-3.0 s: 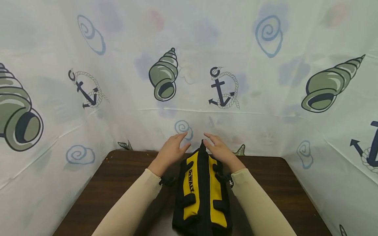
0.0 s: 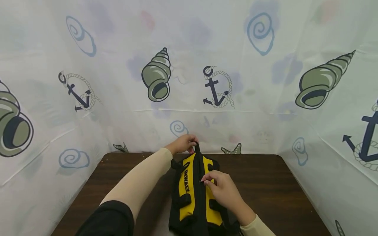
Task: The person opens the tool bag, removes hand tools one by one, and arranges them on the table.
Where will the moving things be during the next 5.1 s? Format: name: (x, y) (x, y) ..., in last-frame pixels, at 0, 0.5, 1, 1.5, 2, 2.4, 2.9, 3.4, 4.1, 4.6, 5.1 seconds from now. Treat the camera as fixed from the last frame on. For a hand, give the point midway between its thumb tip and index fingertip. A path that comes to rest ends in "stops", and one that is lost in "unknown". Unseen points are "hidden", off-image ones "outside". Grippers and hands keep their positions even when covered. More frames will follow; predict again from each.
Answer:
left hand: (192, 145) (192, 144) (191, 144) (193, 143) (191, 161) (183, 171) (171, 172) (168, 173) (163, 168) (159, 169) (162, 166)
right hand: (198, 183) (198, 208) outside outside (195, 220) (201, 195) (218, 177) (218, 177) (229, 167) stops

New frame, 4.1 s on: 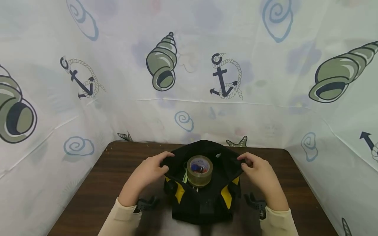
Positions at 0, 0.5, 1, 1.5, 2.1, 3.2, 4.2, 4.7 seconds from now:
blue glue stick: (196, 168) (196, 168) (196, 168) (196, 168) (196, 168) (195, 163) (199, 162) (208, 159)
left hand: (167, 160) (164, 161) (167, 158) (174, 158) (175, 159) (175, 159) stops
right hand: (235, 161) (238, 161) (236, 160) (226, 158) (204, 156) (187, 166) (193, 162) (206, 157)

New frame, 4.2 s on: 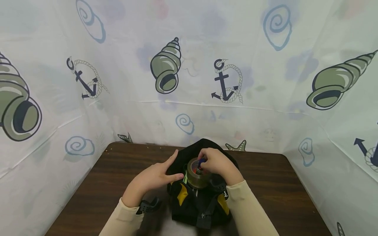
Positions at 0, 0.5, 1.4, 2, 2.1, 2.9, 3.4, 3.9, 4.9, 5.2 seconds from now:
blue glue stick: (201, 163) (211, 159) (242, 145) (254, 153) (252, 157) (250, 166) (249, 165) stops
right hand: (195, 163) (208, 157) (241, 153) (252, 158) (250, 162) (249, 172) (247, 170) (247, 171) (250, 162) (251, 154)

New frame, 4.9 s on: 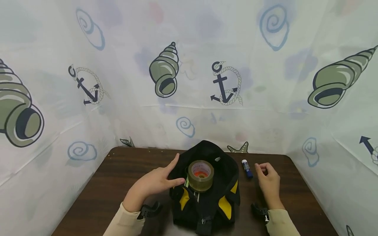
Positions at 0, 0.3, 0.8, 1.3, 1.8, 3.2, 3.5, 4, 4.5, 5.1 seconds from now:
roll of clear packing tape: (201, 176) (201, 176) (201, 176) (201, 176) (201, 176) (199, 176) (198, 175) (200, 167) (205, 159) (223, 157)
right hand: (252, 166) (252, 158) (220, 151) (196, 155) (191, 161) (193, 172) (193, 172) (195, 163) (200, 157) (217, 156)

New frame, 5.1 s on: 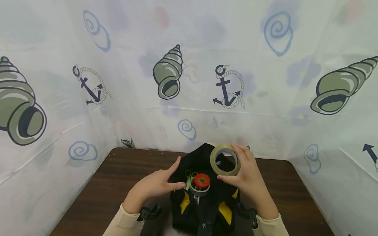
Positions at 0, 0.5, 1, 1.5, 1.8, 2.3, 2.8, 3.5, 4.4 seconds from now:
roll of clear packing tape: (225, 161) (239, 155) (262, 157) (267, 163) (269, 167) (265, 173) stops
right hand: (219, 159) (234, 154) (258, 153) (263, 159) (265, 162) (262, 169) stops

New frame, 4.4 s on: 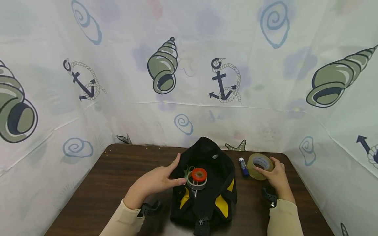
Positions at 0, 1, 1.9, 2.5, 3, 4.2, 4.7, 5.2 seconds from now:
small red tape spool: (199, 175) (199, 175) (199, 175) (199, 175) (199, 175) (196, 174) (198, 169) (206, 155)
right hand: (258, 162) (263, 144) (221, 152) (193, 160) (189, 166) (193, 176) (192, 169) (201, 155)

